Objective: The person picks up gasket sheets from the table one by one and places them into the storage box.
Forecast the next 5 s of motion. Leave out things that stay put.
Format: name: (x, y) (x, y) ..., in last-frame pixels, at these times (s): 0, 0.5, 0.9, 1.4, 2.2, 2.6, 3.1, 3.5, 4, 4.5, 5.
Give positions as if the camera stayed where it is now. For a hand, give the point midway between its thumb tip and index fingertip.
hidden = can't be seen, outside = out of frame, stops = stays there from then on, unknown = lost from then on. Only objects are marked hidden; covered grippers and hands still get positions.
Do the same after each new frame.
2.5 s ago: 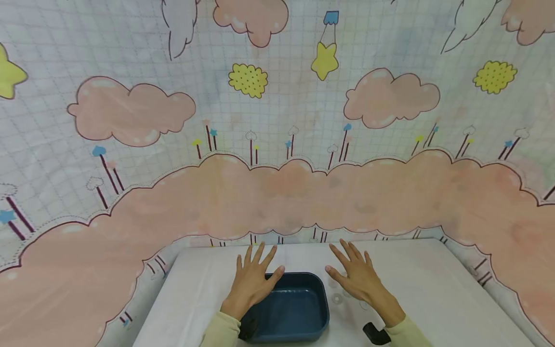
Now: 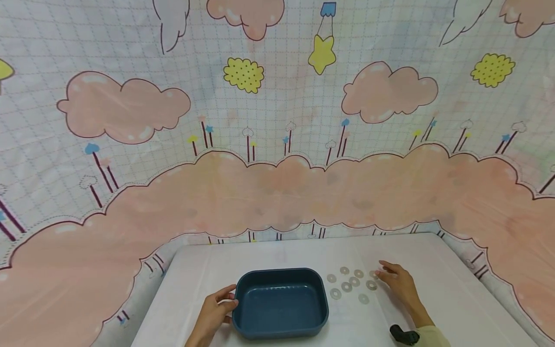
silver metal ring gasket: (374, 274) (374, 274) (374, 274) (376, 274) (376, 272) (364, 268) (349, 264) (336, 262) (322, 262) (304, 268) (287, 275)
right hand: (373, 266) (370, 271) (369, 273) (372, 274) (372, 268) (361, 263) (346, 260) (333, 257) (317, 259) (299, 263) (282, 271)

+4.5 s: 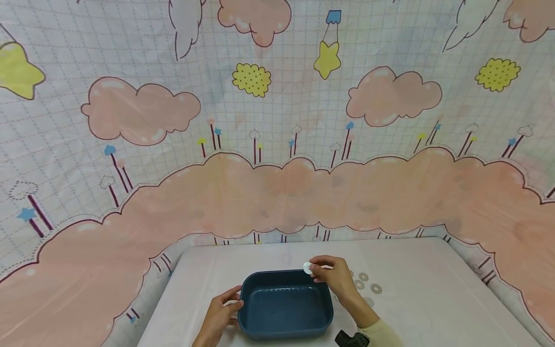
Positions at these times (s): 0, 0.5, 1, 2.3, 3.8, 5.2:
silver metal ring gasket: (309, 268) (292, 275) (282, 281) (266, 289) (265, 295) (265, 295)
right hand: (304, 263) (287, 271) (277, 277) (262, 287) (288, 269) (352, 264)

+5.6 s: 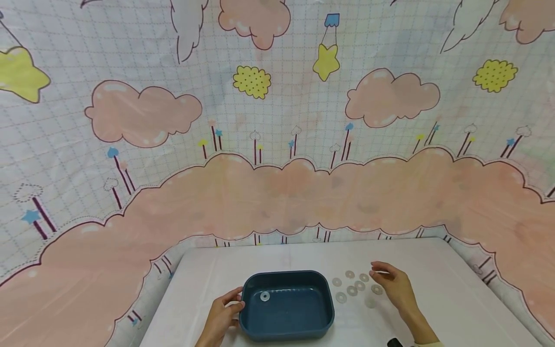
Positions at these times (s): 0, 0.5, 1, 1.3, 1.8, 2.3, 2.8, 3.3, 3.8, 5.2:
silver metal ring gasket: (376, 289) (376, 289) (376, 289) (376, 289) (376, 289) (376, 288) (374, 287) (369, 278) (358, 275) (319, 270)
right hand: (364, 266) (371, 275) (372, 277) (371, 281) (369, 284) (371, 286) (371, 282) (365, 274) (355, 270) (315, 265)

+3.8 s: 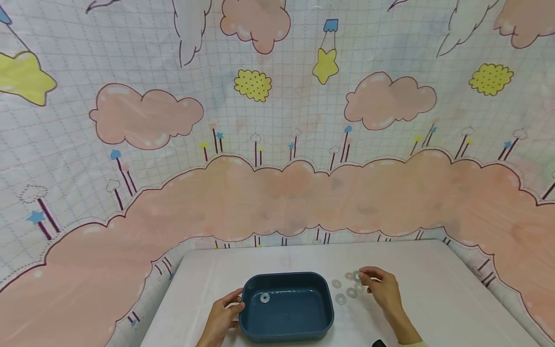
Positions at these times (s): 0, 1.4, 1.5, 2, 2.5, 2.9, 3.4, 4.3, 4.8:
silver metal ring gasket: (357, 277) (319, 271) (315, 272) (299, 279) (284, 282) (276, 285) (268, 291) (266, 298) (268, 305)
right hand: (354, 272) (314, 266) (312, 266) (295, 273) (280, 277) (273, 281) (264, 288) (260, 297) (265, 293)

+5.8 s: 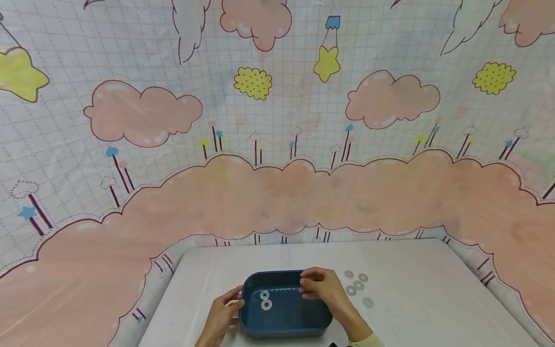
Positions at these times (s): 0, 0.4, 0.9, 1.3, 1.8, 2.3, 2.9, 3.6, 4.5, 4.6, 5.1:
right hand: (294, 278) (310, 273) (329, 272) (342, 272) (354, 272) (359, 268) (360, 268) (359, 273) (360, 276) (362, 275) (365, 273)

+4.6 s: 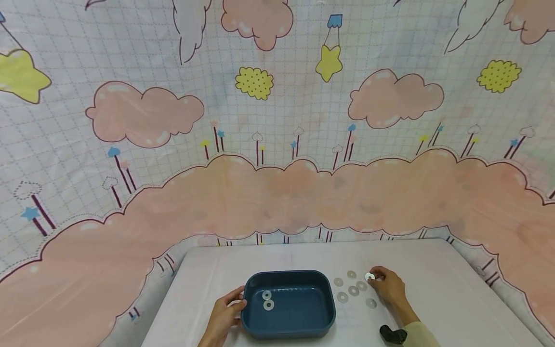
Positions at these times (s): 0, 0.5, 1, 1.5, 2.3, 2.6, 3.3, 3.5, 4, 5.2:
silver metal ring gasket: (369, 278) (370, 278) (370, 277) (364, 274) (348, 265) (338, 266) (323, 273) (317, 274) (302, 277) (286, 290)
right hand: (364, 276) (367, 274) (366, 274) (360, 270) (344, 262) (335, 262) (318, 269) (313, 270) (297, 273) (281, 287)

